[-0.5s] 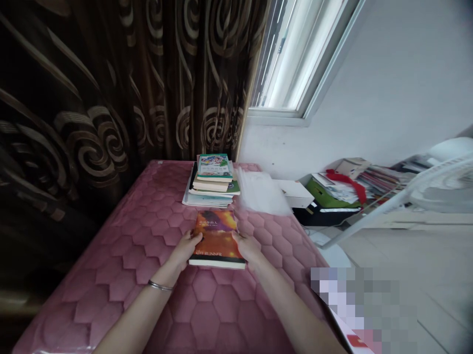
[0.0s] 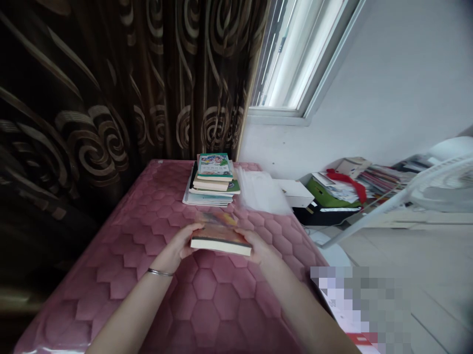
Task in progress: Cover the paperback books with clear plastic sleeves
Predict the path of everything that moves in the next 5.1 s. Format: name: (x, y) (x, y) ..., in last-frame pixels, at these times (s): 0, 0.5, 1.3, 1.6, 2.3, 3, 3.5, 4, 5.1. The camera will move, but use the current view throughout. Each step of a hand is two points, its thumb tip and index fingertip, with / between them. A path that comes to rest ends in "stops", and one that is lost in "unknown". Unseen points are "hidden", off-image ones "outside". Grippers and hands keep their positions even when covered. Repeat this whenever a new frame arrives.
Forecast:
orange paperback book: (220, 232) (216, 230) (217, 222) (217, 224) (215, 239) (159, 232) (143, 208) (151, 198) (150, 187)
left hand: (204, 225)/(206, 227) (203, 228)/(202, 224) (198, 229)/(198, 230) (201, 226)/(197, 218) (197, 236)/(191, 232) (153, 253)/(155, 251) (143, 223)/(140, 220) (147, 213)/(143, 212) (137, 203)/(138, 197)

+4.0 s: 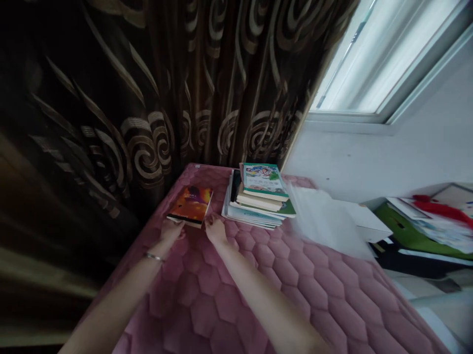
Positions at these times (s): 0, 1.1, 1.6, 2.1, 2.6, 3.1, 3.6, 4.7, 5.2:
orange paperback book: (191, 205) (189, 191) stops
clear plastic sleeve: hidden hidden hidden hidden hidden hidden hidden (334, 214) (348, 217)
left hand: (186, 219)/(181, 218) (175, 206)/(176, 199) (176, 204)/(176, 197) (174, 203)/(174, 199) (172, 203)/(173, 199) (168, 210)/(169, 200) (235, 249)/(233, 239) stops
right hand: (206, 217)/(204, 216) (201, 206)/(199, 200) (200, 208)/(197, 201) (201, 209)/(198, 201) (200, 210)/(197, 202) (202, 226)/(198, 217) (308, 245)/(301, 242) (326, 234)/(325, 235) (358, 221)/(352, 223)

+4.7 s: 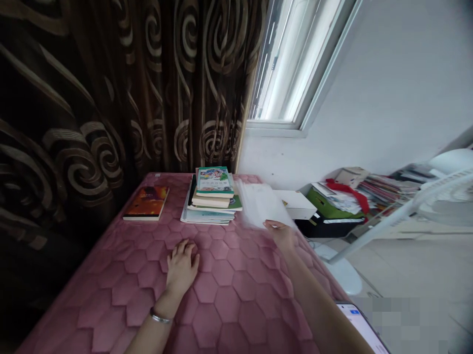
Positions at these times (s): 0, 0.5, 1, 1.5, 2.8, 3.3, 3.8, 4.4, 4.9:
clear plastic sleeve: (263, 205) (266, 206) (236, 249) (219, 268) (207, 279) (214, 286) (207, 278) stops
green illustrated paperback book: (214, 180) (214, 180) (214, 180) (214, 180) (214, 180) (214, 180) (213, 181) (211, 180) (240, 219)
left hand: (194, 255)/(194, 246) (194, 255)/(193, 246) (189, 250)/(193, 245) (193, 251)/(192, 243) (153, 265)/(154, 252) (218, 289)/(220, 263) (221, 287)/(222, 262) stops
right hand: (265, 222)/(266, 223) (279, 207)/(279, 209) (233, 282)/(225, 285) (239, 251)/(239, 253) (245, 263)/(241, 244) (252, 267)/(242, 261) (221, 186)/(227, 192) (220, 180)/(223, 181) (261, 240)/(261, 246)

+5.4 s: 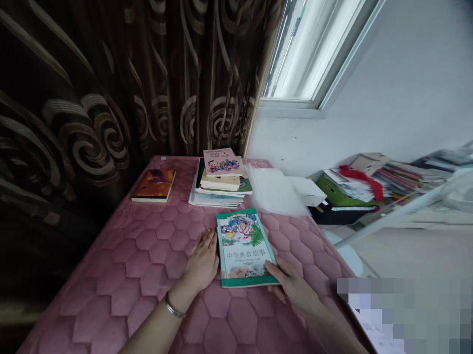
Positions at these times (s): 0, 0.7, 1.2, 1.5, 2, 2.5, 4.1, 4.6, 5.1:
clear plastic sleeve: (218, 256) (218, 256) (218, 256) (218, 256) (218, 256) (218, 256) (216, 256) (218, 269) (224, 275)
green illustrated paperback book: (245, 247) (244, 249) (245, 249) (245, 250) (245, 250) (244, 251) (243, 253) (235, 292) (225, 306)
left hand: (213, 254)/(218, 235) (214, 255)/(218, 235) (214, 257)/(218, 235) (225, 257)/(219, 235) (227, 257)/(219, 235) (227, 257)/(219, 235) (223, 256)/(218, 235) (214, 260)/(226, 246) (220, 270)/(234, 256)
right hand: (265, 261)/(264, 270) (253, 234)/(258, 240) (255, 236)/(260, 243) (255, 236)/(260, 242) (256, 237)/(259, 242) (256, 237)/(261, 243) (255, 236)/(260, 245) (253, 301)/(247, 295) unknown

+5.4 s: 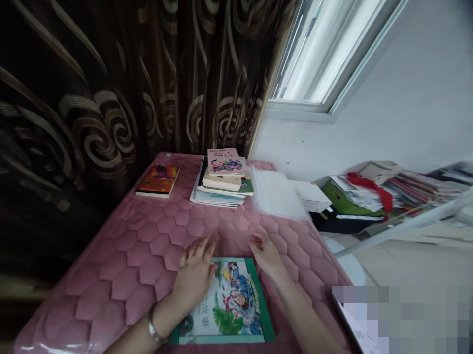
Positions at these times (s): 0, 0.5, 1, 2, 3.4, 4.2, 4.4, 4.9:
clear plastic sleeve: (220, 267) (221, 265) (221, 259) (225, 247) (226, 250) (226, 256) (226, 250) (226, 250)
green illustrated paperback book: (220, 299) (222, 298) (220, 294) (223, 277) stops
left hand: (210, 263)/(213, 244) (186, 261)/(177, 240) (191, 259)/(187, 243) (190, 246)/(186, 236) (194, 266)/(200, 254) (197, 306)/(213, 282) (197, 306)/(213, 289) (200, 268)/(203, 274)
right hand: (250, 238)/(251, 237) (239, 228)/(244, 229) (248, 221)/(245, 217) (258, 231)/(258, 225) (252, 265)/(248, 251) (254, 264)/(248, 253) (256, 263)/(249, 255) (268, 263)/(254, 259)

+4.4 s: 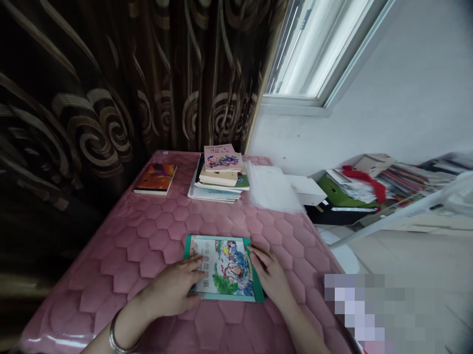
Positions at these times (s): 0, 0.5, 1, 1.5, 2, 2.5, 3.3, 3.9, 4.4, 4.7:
clear plastic sleeve: (220, 246) (220, 246) (220, 246) (220, 246) (220, 246) (209, 208) (204, 202) (206, 197) (213, 196) (213, 196)
left hand: (196, 296)/(211, 279) (198, 260)/(201, 266) (194, 232)/(193, 235) (188, 210)/(189, 213) (190, 212)/(191, 212) (198, 212)/(194, 212) (200, 222)/(199, 216) (196, 217)/(195, 215) stops
right hand: (252, 254)/(245, 247) (262, 253)/(249, 250) (241, 236)/(232, 229) (201, 239)/(201, 224) (212, 217)/(213, 202) (200, 246)/(206, 223) (202, 239)/(208, 220) unknown

